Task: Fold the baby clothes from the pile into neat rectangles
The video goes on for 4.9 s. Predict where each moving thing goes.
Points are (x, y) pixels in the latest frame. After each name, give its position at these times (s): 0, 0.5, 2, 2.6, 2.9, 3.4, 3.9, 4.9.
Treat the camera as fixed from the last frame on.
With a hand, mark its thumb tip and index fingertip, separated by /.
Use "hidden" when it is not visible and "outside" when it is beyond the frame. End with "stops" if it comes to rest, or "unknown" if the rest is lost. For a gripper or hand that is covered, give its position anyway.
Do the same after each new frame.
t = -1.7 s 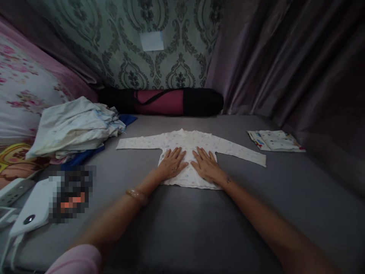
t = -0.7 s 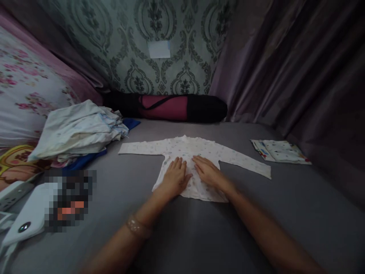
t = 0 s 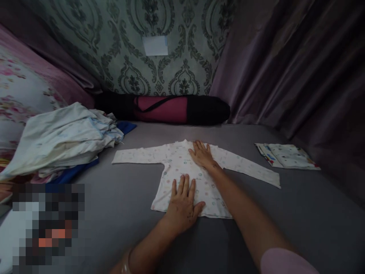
left hand: (203, 204)/(195, 181) (210, 210)/(194, 183) (201, 207)/(191, 183) (205, 172)/(205, 165) (213, 171)/(215, 166) (197, 160)/(192, 151) (182, 154)/(175, 145) (156, 153)/(147, 149)
right hand: (190, 149)/(194, 142) (170, 157)/(170, 149) (214, 229)/(203, 207) (275, 169)/(270, 170) (269, 170)/(268, 171) (253, 156)/(255, 151) (198, 153)/(200, 144) (228, 161)/(232, 154)

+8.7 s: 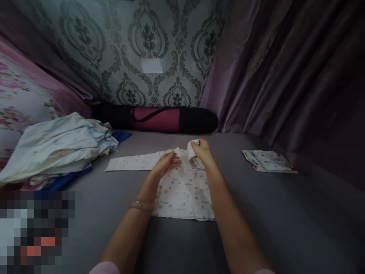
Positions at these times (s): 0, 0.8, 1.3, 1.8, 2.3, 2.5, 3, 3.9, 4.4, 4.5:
left hand: (175, 150)/(178, 155) (167, 157)/(166, 153) (163, 159)/(165, 156) (162, 161)/(165, 158) unknown
right hand: (191, 142)/(192, 144) (195, 157)/(196, 151) (190, 161)/(194, 153) (190, 161)/(194, 153) (181, 158)/(183, 150) (164, 160)/(168, 152) (157, 161)/(163, 153) (185, 147)/(174, 151) unknown

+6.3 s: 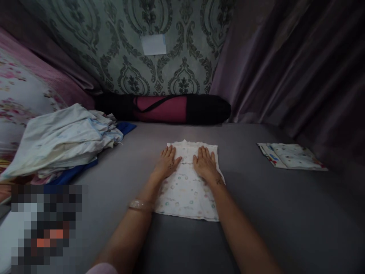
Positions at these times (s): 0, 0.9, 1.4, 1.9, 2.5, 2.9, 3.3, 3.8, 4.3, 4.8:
left hand: (180, 158)/(175, 148) (174, 156)/(171, 147) (160, 152)/(163, 146) (152, 149)/(156, 144) (177, 159)/(177, 151) (166, 170)/(163, 156) (188, 192)/(188, 176) (164, 215)/(173, 198) (143, 212)/(160, 205) (148, 209)/(160, 206)
right hand: (195, 157)/(200, 148) (195, 153)/(201, 145) (170, 151)/(175, 142) (159, 151)/(163, 143) (204, 164)/(206, 154) (224, 182)/(226, 167) (192, 192)/(192, 176) (219, 229)/(206, 210) (244, 229)/(231, 216) (247, 223)/(228, 213)

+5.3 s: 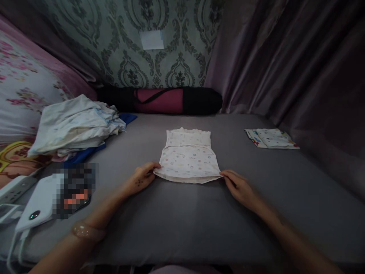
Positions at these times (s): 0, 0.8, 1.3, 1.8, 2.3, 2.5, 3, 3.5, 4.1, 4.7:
white patterned long-sleeve baby shirt: (189, 155) (188, 154) (189, 155) (188, 147) (190, 141) (190, 140) (191, 138) (191, 137) stops
left hand: (155, 172)/(160, 168) (154, 174)/(160, 172) (154, 176)/(161, 175) (154, 160)/(159, 159) (160, 135)/(161, 135) (163, 131)/(165, 131) (166, 129)/(168, 128) (168, 128)/(169, 127) (167, 129)/(165, 128) (186, 137)/(185, 131)
right hand: (227, 179)/(218, 174) (230, 181)/(220, 178) (227, 184)/(217, 180) (229, 168)/(222, 166) (222, 137)/(223, 136) (219, 132)/(220, 130) (215, 130)/(214, 127) (213, 128)/(212, 127) (216, 131)/(215, 130) (187, 139)/(186, 132)

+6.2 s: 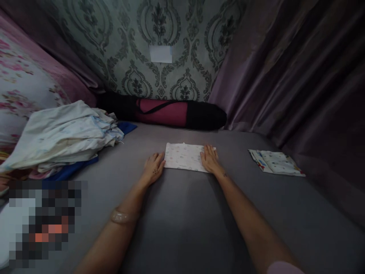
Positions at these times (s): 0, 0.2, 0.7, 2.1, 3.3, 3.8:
left hand: (163, 161)/(163, 154) (163, 161)/(164, 155) (164, 161)/(165, 156) (161, 160)/(164, 155) (166, 156)/(163, 156) (184, 154)/(182, 147)
right hand: (201, 154)/(204, 146) (200, 155)/(204, 148) (188, 153)/(192, 146) (169, 152)/(172, 145) (221, 158)/(220, 157) (187, 156)/(187, 149)

